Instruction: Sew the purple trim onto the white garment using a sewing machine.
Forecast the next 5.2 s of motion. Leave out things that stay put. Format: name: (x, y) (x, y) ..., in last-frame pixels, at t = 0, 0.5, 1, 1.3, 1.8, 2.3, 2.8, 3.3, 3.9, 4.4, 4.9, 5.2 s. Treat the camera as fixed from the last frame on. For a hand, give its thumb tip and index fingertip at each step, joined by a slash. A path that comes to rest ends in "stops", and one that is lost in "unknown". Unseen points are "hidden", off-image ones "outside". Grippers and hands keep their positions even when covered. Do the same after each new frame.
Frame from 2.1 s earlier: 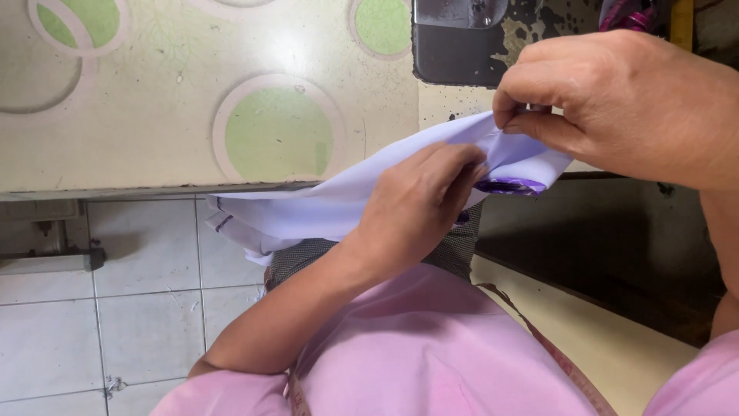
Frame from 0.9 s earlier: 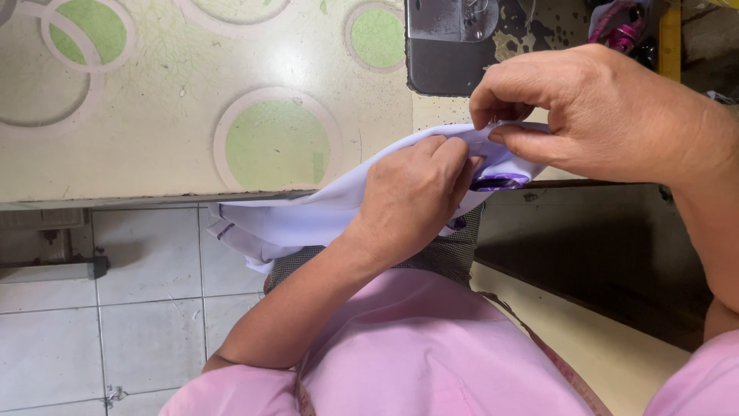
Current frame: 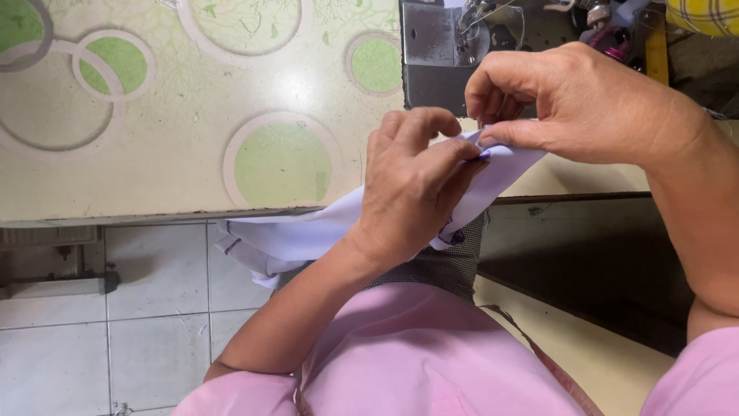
white garment with purple trim: (344, 222) (337, 221) (336, 222) (337, 222) (338, 222) (404, 231) (359, 223) (244, 235) (279, 110) (287, 72) (296, 56) (316, 47)
left hand: (483, 155)/(477, 150) (478, 163)/(469, 159) (480, 166)/(470, 164) (481, 166)/(468, 165) (472, 158)/(462, 162) (398, 250)/(401, 201) (261, 230)/(261, 204) outside outside (509, 84)/(509, 89) (505, 91)/(523, 54) (510, 79)/(521, 72)
right hand: (485, 141)/(479, 122) (485, 153)/(481, 134) (491, 148)/(491, 134) (495, 151)/(489, 141) (492, 169)/(494, 149) (497, 159)/(506, 150) (538, 207)/(543, 202) (617, 89)/(648, 81) (537, 64)/(559, 55) (543, 67)/(562, 52) (539, 86)/(554, 74) (548, 81)/(564, 70)

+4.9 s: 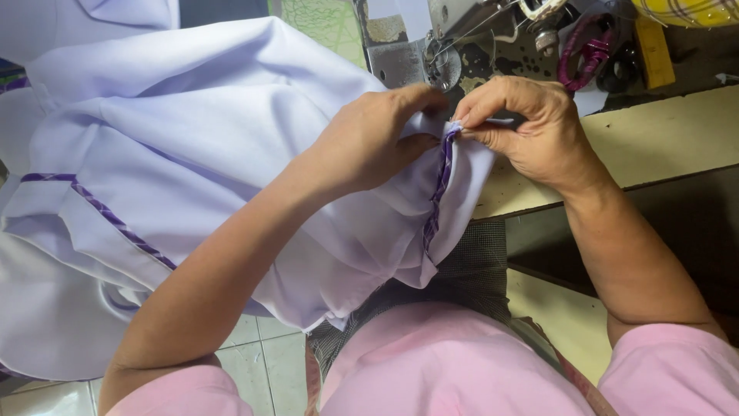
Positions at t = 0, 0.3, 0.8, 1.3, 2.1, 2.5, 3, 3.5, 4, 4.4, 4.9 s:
white garment with purple trim: (231, 162) (239, 159) (235, 176) (232, 184) (226, 175) (232, 175) (235, 176) (237, 178) (237, 182) (246, 180) (254, 182)
left hand: (432, 143)/(440, 107) (423, 141)/(430, 134) (440, 137)/(443, 141) (444, 126)/(444, 129) (454, 118)/(446, 125) (456, 125)/(453, 125) (461, 134)/(460, 128) (465, 131)/(454, 129) (462, 117)/(452, 113) (490, 159)/(465, 153) (490, 164)/(479, 166)
right hand: (456, 137)/(465, 127) (457, 137)/(467, 127) (473, 146)/(483, 130) (506, 168)/(499, 162) (468, 147)/(462, 154) (485, 106)/(479, 97) (487, 118)/(480, 120) (476, 134)/(478, 125) (478, 132)/(486, 123) (487, 137)/(495, 125) (492, 147)/(501, 128)

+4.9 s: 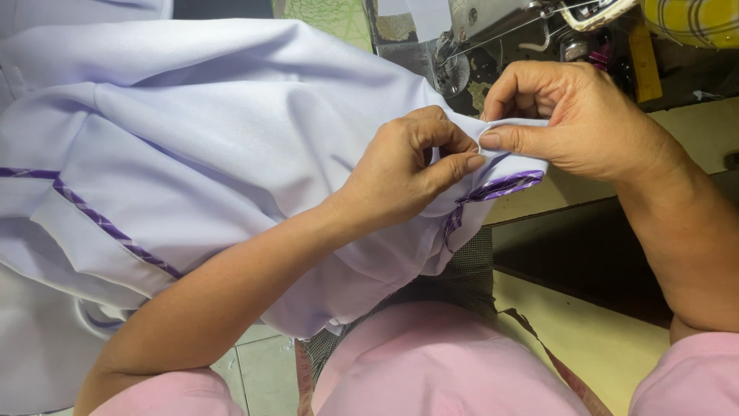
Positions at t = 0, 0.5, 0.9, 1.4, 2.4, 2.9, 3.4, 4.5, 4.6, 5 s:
white garment with purple trim: (237, 173) (238, 176) (243, 175) (252, 166) (253, 167) (252, 166) (240, 171) (239, 167) (232, 166) (229, 161)
left hand: (482, 160)/(471, 162) (487, 160)/(454, 135) (519, 170)/(500, 169) (505, 162)/(507, 154) (500, 157)/(493, 158) (486, 164)/(481, 166) (478, 158)/(474, 160) (442, 123)/(439, 116) (437, 116)/(434, 111) (433, 104)/(424, 96)
right hand: (482, 143)/(491, 125) (482, 138)/(495, 123) (497, 134)/(492, 130) (498, 143)/(505, 133) (507, 145)/(508, 139) (521, 156)/(502, 146) (492, 165)/(499, 143) (449, 129)/(457, 113) (445, 122)/(452, 107) (438, 109)/(444, 96)

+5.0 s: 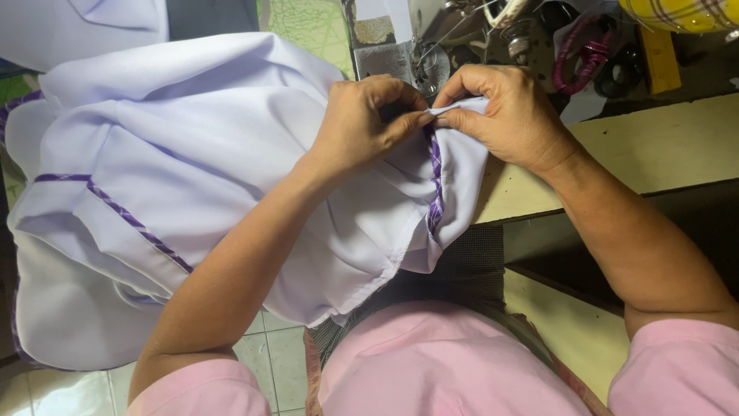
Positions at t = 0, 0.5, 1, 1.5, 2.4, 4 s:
white garment with purple trim: (237, 173) (237, 176) (231, 183) (238, 188) (241, 203) (238, 200)
left hand: (429, 116)/(420, 109) (422, 117)/(419, 106) (415, 109)/(413, 106) (415, 102)/(409, 104) (396, 95)/(397, 102) (426, 126)/(418, 122)
right hand: (435, 120)/(439, 108) (432, 123)/(436, 112) (431, 110)/(432, 103) (436, 98)/(441, 98) (435, 95)/(447, 102) (436, 81)/(433, 80)

